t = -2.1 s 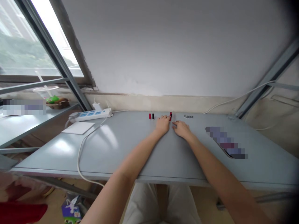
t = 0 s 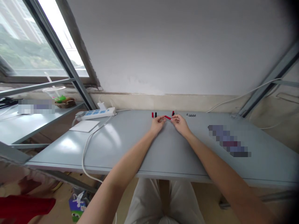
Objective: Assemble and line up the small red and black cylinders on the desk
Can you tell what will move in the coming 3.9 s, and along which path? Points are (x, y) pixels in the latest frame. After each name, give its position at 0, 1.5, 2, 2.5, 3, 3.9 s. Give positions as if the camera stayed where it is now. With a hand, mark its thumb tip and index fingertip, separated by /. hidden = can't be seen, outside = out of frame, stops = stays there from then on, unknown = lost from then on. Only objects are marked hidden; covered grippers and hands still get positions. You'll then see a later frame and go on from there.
small red cylinder: (168, 118) (159, 115) stops
small black cylinder: (173, 114) (173, 114) (173, 114) (173, 114) (171, 116) (167, 119)
left hand: (165, 120)/(166, 117) (151, 116)/(152, 114) (151, 116)/(153, 114) (171, 124)/(173, 114) (171, 117)/(172, 116) (164, 119)/(163, 120)
right hand: (172, 119)/(171, 118) (160, 119)/(160, 119) (161, 120)/(161, 118) (178, 122)/(177, 120) (176, 122)/(174, 119) (178, 117)/(177, 117)

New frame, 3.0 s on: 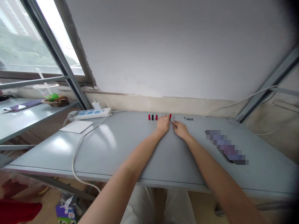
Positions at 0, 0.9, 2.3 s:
left hand: (168, 120)/(169, 119) (162, 122)/(160, 123) (165, 125)/(164, 125)
right hand: (174, 126)/(171, 122) (176, 120)/(175, 121) (170, 121)/(171, 122)

